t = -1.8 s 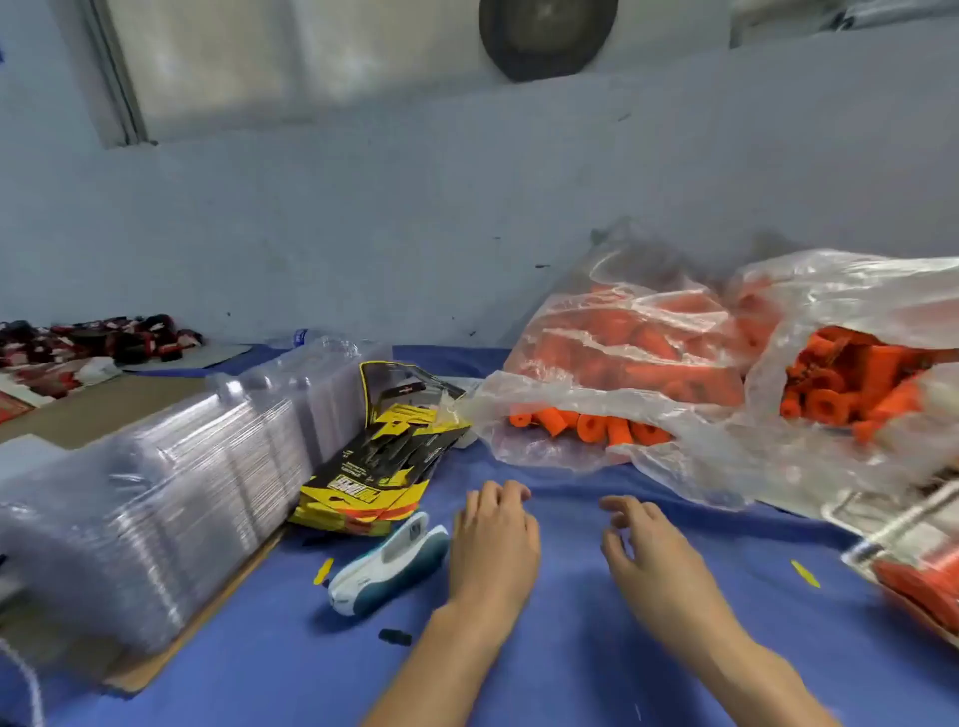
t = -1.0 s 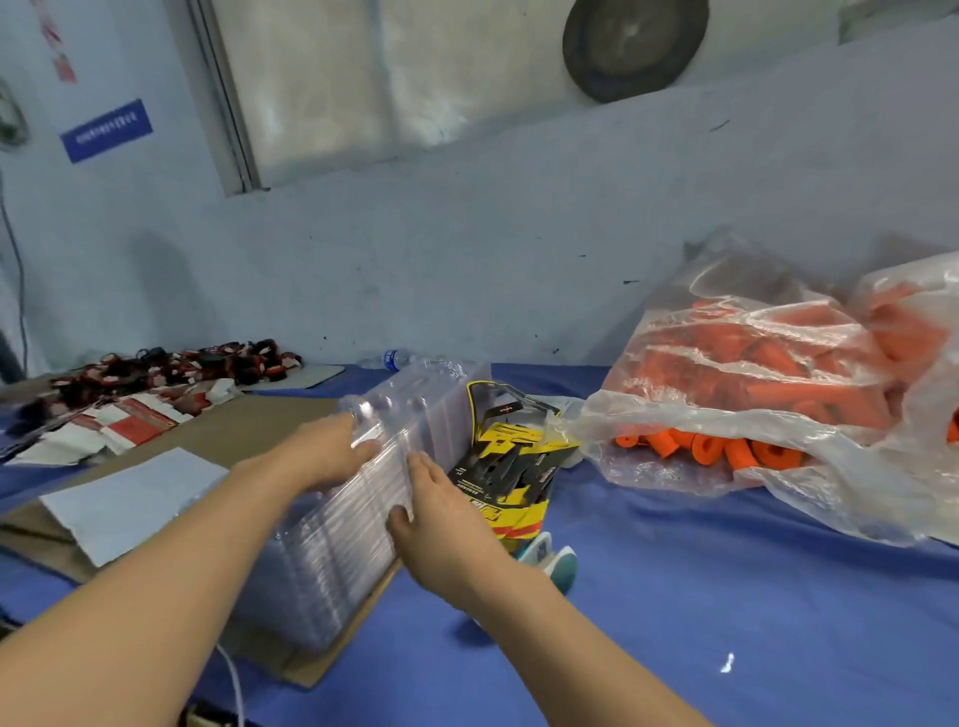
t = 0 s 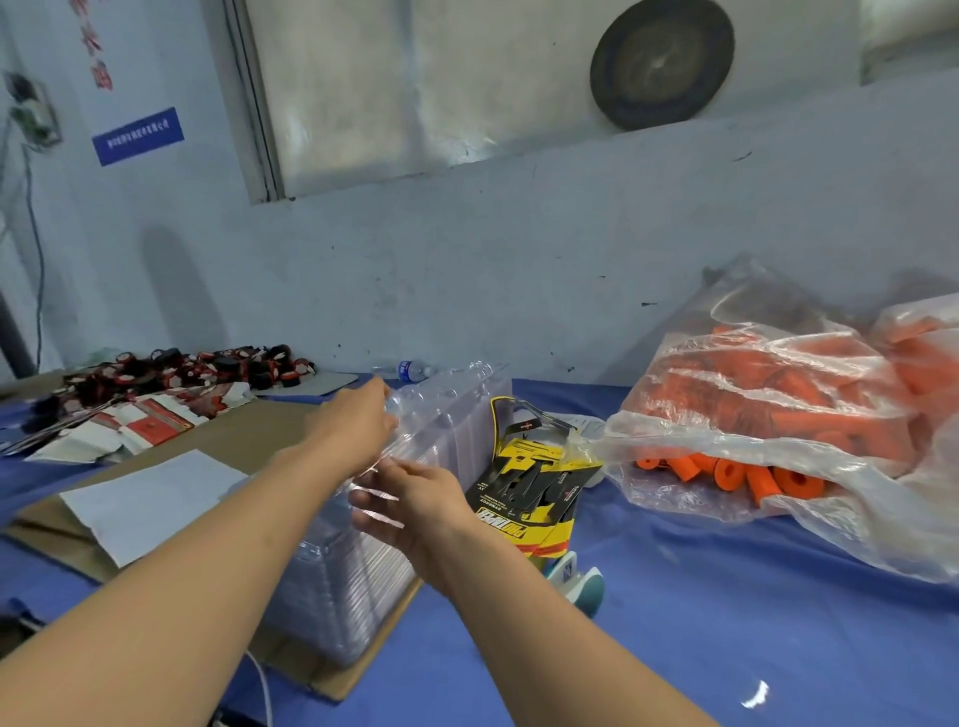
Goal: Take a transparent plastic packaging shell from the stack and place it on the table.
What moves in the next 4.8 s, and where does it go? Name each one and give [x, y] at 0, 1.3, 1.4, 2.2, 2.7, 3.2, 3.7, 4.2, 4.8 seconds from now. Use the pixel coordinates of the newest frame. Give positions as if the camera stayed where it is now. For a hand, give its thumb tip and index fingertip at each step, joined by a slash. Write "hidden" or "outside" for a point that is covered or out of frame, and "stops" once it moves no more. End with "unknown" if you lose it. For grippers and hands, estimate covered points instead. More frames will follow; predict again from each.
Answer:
transparent plastic clamshell: [387, 432] [405, 374] [406, 379] [390, 432] [393, 435] [390, 443] [386, 451] stops
left hand: [389, 410]/[385, 391] [389, 348]/[400, 335] [393, 356]/[407, 345] [377, 402]/[396, 394] [378, 406]/[396, 397] [386, 422]/[400, 408] [386, 436]/[408, 424] [407, 475]/[409, 445] [407, 479]/[390, 470]
right hand: [373, 462]/[356, 471] [400, 386]/[378, 389] [404, 389]/[381, 393] [390, 437]/[371, 435] [386, 450]/[371, 447] [383, 457]/[368, 458] [379, 460]/[367, 466] [391, 453]/[373, 468] [387, 480]/[377, 475]

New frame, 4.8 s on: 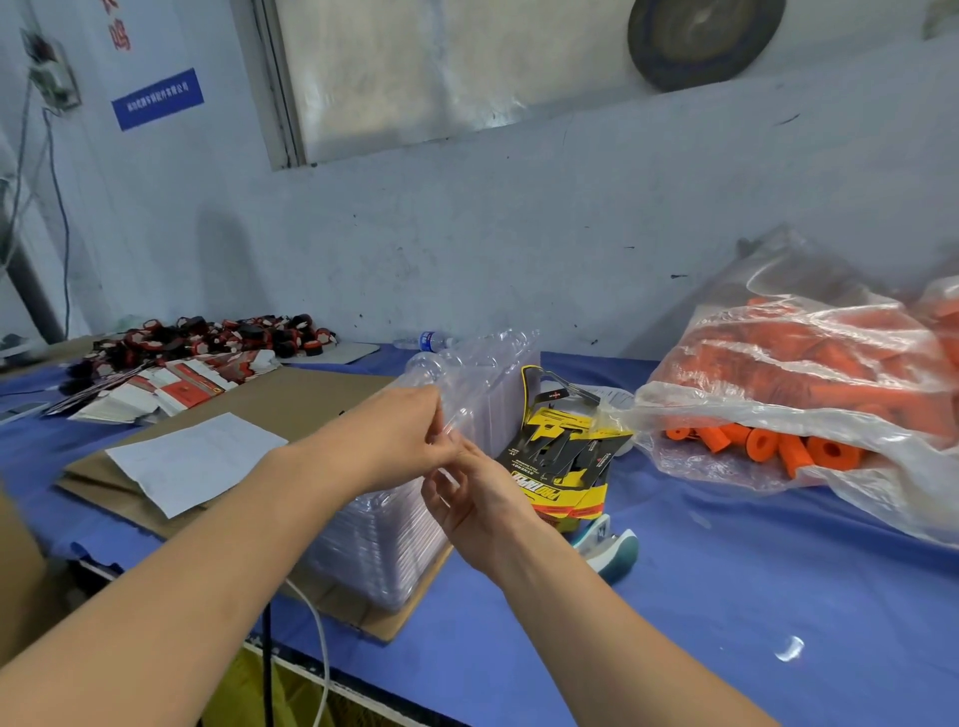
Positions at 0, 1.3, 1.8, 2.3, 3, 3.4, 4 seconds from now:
transparent plastic clamshell: [432, 415] [677, 332] outside outside outside outside outside
left hand: [454, 437]/[437, 428] [540, 308]/[549, 322] [739, 501]/[744, 516] [741, 502]/[737, 505] [584, 501]/[568, 501] [571, 502]/[569, 506] [591, 484]/[578, 493]
right hand: [433, 438]/[423, 433] [937, 328]/[949, 318] outside [924, 575]/[900, 499] [823, 583]/[798, 532] [835, 588]/[809, 532] [840, 570]/[815, 515]

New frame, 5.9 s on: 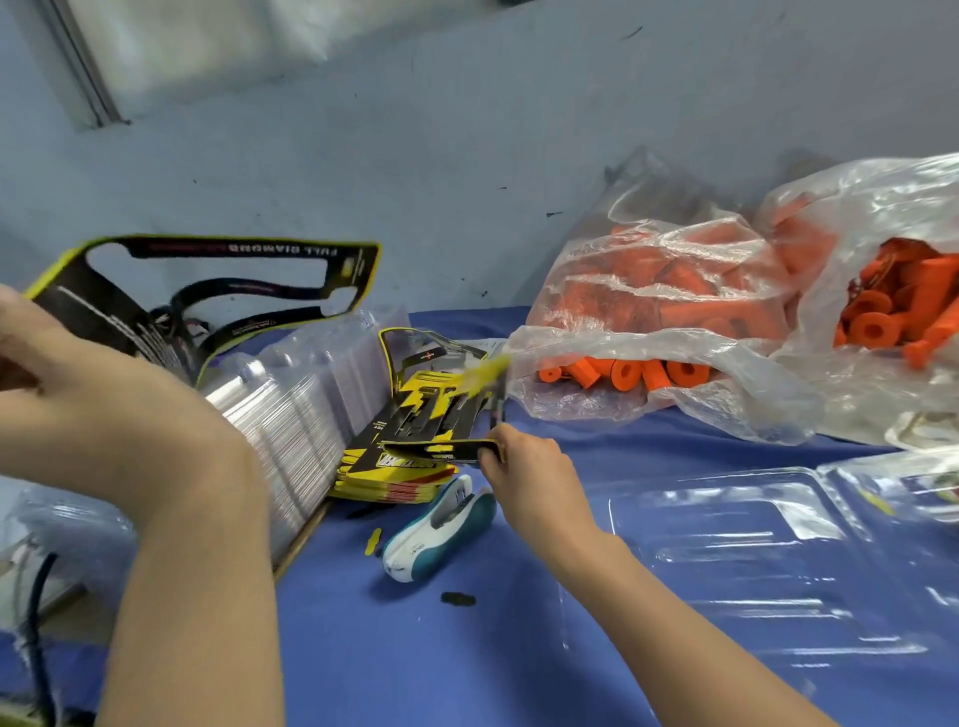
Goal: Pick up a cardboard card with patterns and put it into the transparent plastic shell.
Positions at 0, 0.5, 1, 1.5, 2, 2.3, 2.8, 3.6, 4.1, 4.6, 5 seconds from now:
transparent plastic clamshell: [839, 547] [839, 547] [839, 547] [839, 547] [862, 539] [870, 547] [843, 540] [842, 535] [836, 541] [841, 540] [845, 543]
black and yellow printed card: hidden [406, 326] [605, 423] [691, 525] [692, 549] [696, 555] [681, 565] [699, 555] [700, 559] [702, 557] [690, 554]
black and yellow printed card: [447, 417] [424, 436] stops
right hand: [486, 442]/[491, 451] [530, 391]/[515, 376] [785, 353]/[744, 372] [878, 474]/[857, 488] [868, 498]/[827, 481] [837, 511]/[796, 495] [733, 511]/[698, 474] [809, 488]/[779, 470] [819, 485]/[790, 472] [834, 472]/[797, 455] [849, 481]/[816, 476]

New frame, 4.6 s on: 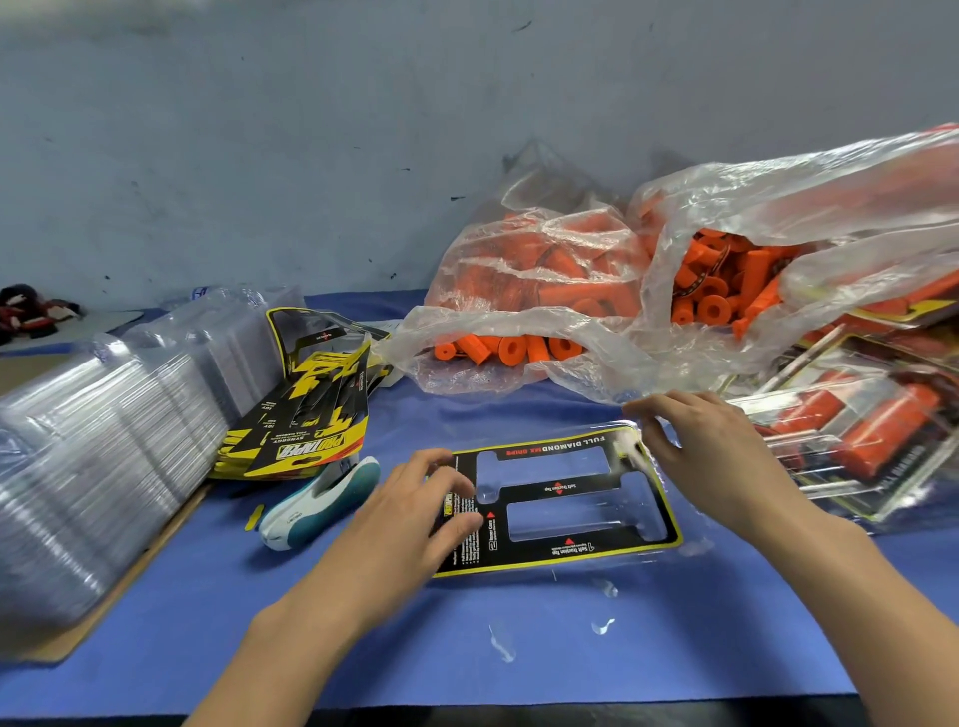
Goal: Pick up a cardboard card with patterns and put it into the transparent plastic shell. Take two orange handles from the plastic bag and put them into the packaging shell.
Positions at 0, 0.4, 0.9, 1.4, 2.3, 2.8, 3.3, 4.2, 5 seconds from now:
transparent plastic clamshell: [674, 483] [683, 483] [679, 487] [681, 484] [668, 483] [666, 477] [667, 480] [681, 473] [695, 472]
orange handle grip: hidden hidden hidden hidden hidden hidden hidden [484, 346] [514, 339]
left hand: [479, 513]/[474, 494] [648, 556]/[648, 517] [668, 559]/[663, 525] [597, 499]/[591, 464] [435, 557]/[414, 552] [434, 558]/[413, 548] [434, 559]/[414, 547] [511, 358]/[495, 353] [512, 338]/[513, 349]
right hand: [645, 422]/[624, 411] [660, 429]/[640, 428] [656, 431]/[635, 435] [639, 420]/[619, 419] [477, 496]/[466, 469] [442, 508]/[440, 504] [424, 492]/[427, 482] [620, 353]/[606, 343] [655, 341]/[637, 331]

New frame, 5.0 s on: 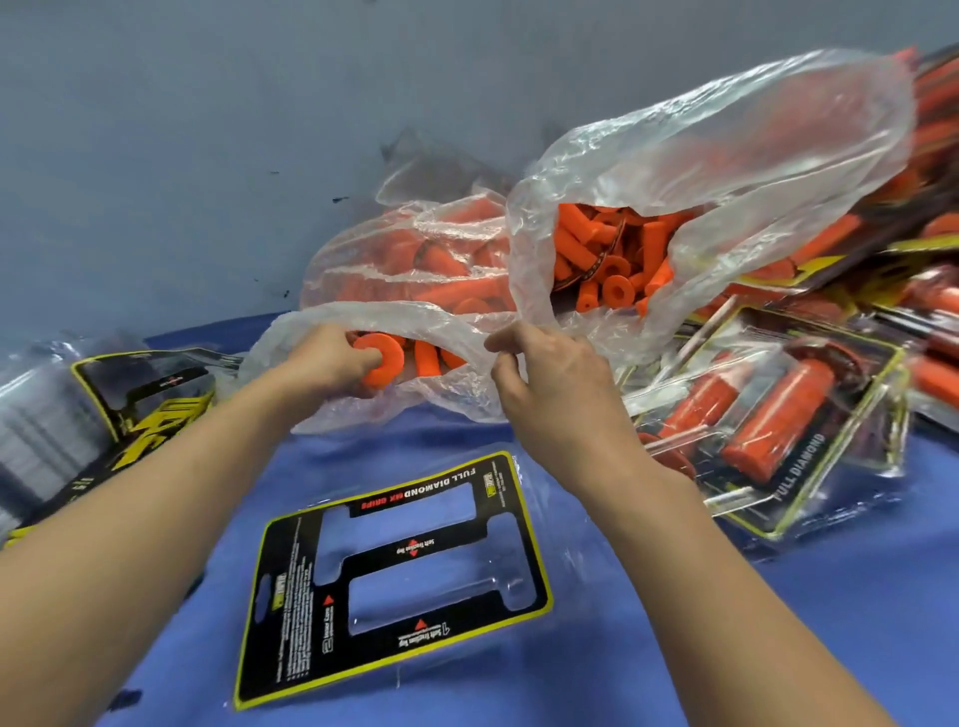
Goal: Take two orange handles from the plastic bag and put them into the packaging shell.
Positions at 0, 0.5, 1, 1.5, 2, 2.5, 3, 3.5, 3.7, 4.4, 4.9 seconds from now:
orange handle grip: [372, 360] [365, 403] [366, 388] [343, 391] [353, 389] [374, 395] [429, 484] [437, 501] [437, 504] [430, 510] [439, 519]
left hand: [369, 358]/[370, 372] [228, 413]/[269, 377] [234, 413]/[229, 401] [159, 406]/[207, 421] [188, 404]/[228, 424] [222, 416]/[201, 388] [292, 484]/[300, 484] [313, 495]/[318, 503] [312, 489]/[319, 492] [334, 482]/[341, 478] [534, 679]/[545, 630]
right hand: [503, 349]/[488, 338] [317, 442]/[297, 378] [281, 430]/[271, 371] [261, 432]/[292, 383] [265, 422]/[304, 383] [342, 441]/[330, 384] [473, 413]/[472, 391] [497, 439]/[493, 423] [497, 441]/[493, 428] [494, 441]/[485, 427] [497, 441]/[485, 425]

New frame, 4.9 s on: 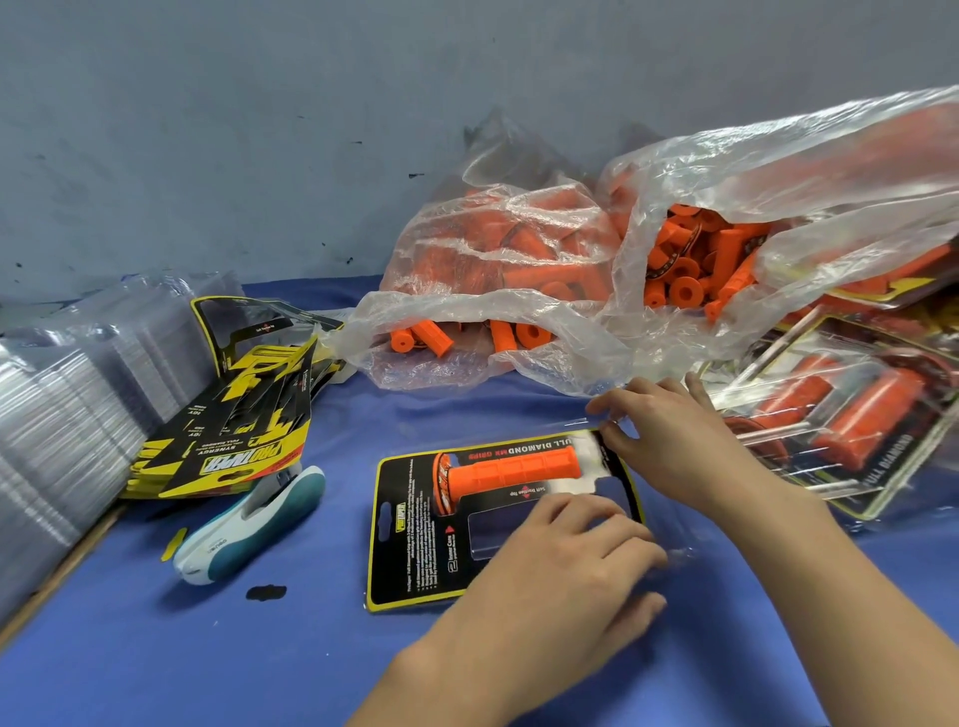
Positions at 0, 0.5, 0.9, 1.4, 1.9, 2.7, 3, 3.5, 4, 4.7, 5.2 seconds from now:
orange handle grip: hidden hidden hidden hidden hidden [745, 216] [735, 252] [494, 285] [422, 312] [468, 326] [459, 327]
left hand: [667, 604]/[667, 570] [638, 541]/[649, 514] [619, 423]/[638, 409] [700, 294]/[709, 309] [681, 293]/[664, 295] [728, 152]/[710, 161] [807, 191]/[751, 163] [447, 339]/[463, 349] [347, 334]/[349, 337] [446, 323]/[419, 279] [489, 354]/[470, 294]
right hand: [604, 412]/[587, 397] [602, 407]/[587, 389] [608, 370]/[594, 356] [801, 308]/[792, 301] [833, 323]/[815, 311] [794, 298]/[831, 277] [662, 273]/[658, 267] [432, 290]/[425, 298] [454, 324]/[432, 304] [448, 327]/[475, 239] [489, 308]/[484, 286]

